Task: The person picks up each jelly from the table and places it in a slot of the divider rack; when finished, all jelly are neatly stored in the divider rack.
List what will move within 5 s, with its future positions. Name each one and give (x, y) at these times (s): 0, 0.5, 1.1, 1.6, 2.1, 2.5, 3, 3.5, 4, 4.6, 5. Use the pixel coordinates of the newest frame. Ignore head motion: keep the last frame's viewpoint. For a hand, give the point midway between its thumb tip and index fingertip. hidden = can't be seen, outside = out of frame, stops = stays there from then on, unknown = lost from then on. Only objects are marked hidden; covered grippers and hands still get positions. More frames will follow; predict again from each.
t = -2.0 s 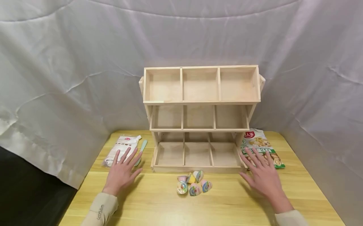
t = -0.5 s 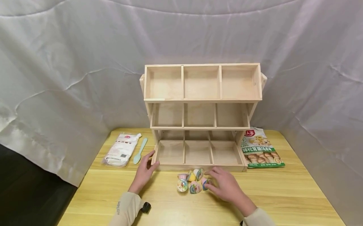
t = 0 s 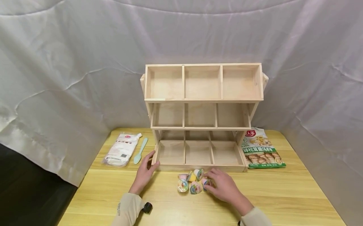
pink jelly cup: (206, 183) (206, 183) (205, 183) (207, 181) (205, 171) (200, 165) (189, 157) (183, 151) (176, 147) (175, 147) (174, 144)
right hand: (204, 182) (204, 182) (203, 183) (204, 180) (204, 170) (199, 165) (189, 157) (182, 150) (176, 146) (173, 143) (171, 144)

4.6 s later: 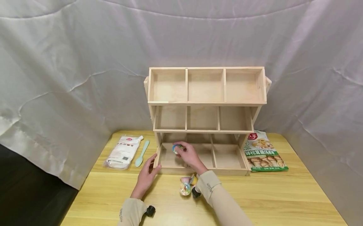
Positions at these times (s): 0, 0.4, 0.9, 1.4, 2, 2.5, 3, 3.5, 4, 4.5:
pink jelly cup: (178, 149) (177, 147) (171, 147) (169, 149) (167, 152) stops
right hand: (175, 146) (173, 146) (168, 146) (167, 148) (167, 151) (167, 153) (167, 148) (179, 148) (196, 164) (198, 181)

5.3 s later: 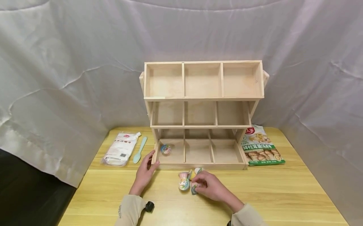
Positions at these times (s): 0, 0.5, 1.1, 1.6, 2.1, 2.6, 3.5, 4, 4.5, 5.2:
pink jelly cup: (195, 188) (195, 188) (195, 189) (195, 186) (194, 180) (193, 175) (197, 167) (198, 167) (196, 165) (190, 161)
right hand: (194, 187) (194, 187) (195, 187) (196, 185) (195, 179) (195, 174) (196, 164) (196, 162) (194, 164) (187, 160)

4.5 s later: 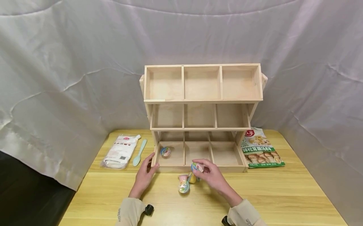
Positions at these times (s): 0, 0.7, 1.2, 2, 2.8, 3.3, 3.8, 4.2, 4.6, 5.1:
pink jelly cup: (196, 168) (190, 164) (182, 157) (177, 155) (176, 156) stops
right hand: (194, 166) (186, 163) (178, 157) (174, 155) stops

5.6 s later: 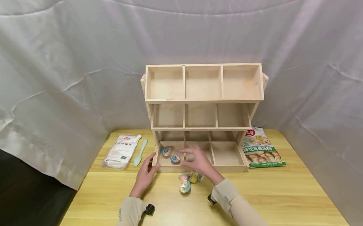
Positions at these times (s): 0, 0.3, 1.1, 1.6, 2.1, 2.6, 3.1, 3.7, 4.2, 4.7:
yellow jelly cup with colorful lid: (185, 187) (185, 187) (185, 187) (185, 186) (185, 186) (185, 186) (185, 186) (185, 184) (185, 181) (186, 177)
right hand: (181, 158) (184, 166) (184, 185) (183, 186) (183, 187) (183, 187) (183, 186) (183, 184) (184, 182) (186, 177)

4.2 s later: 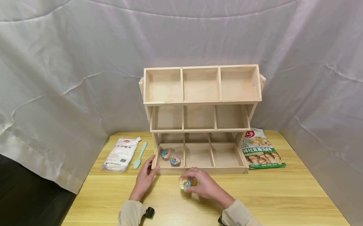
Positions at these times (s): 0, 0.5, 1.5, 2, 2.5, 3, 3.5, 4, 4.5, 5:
yellow jelly cup with colorful lid: (185, 183) (186, 179) (190, 165) (193, 156) (194, 153) stops
right hand: (184, 184) (186, 179) (189, 165) (192, 157) (192, 153) stops

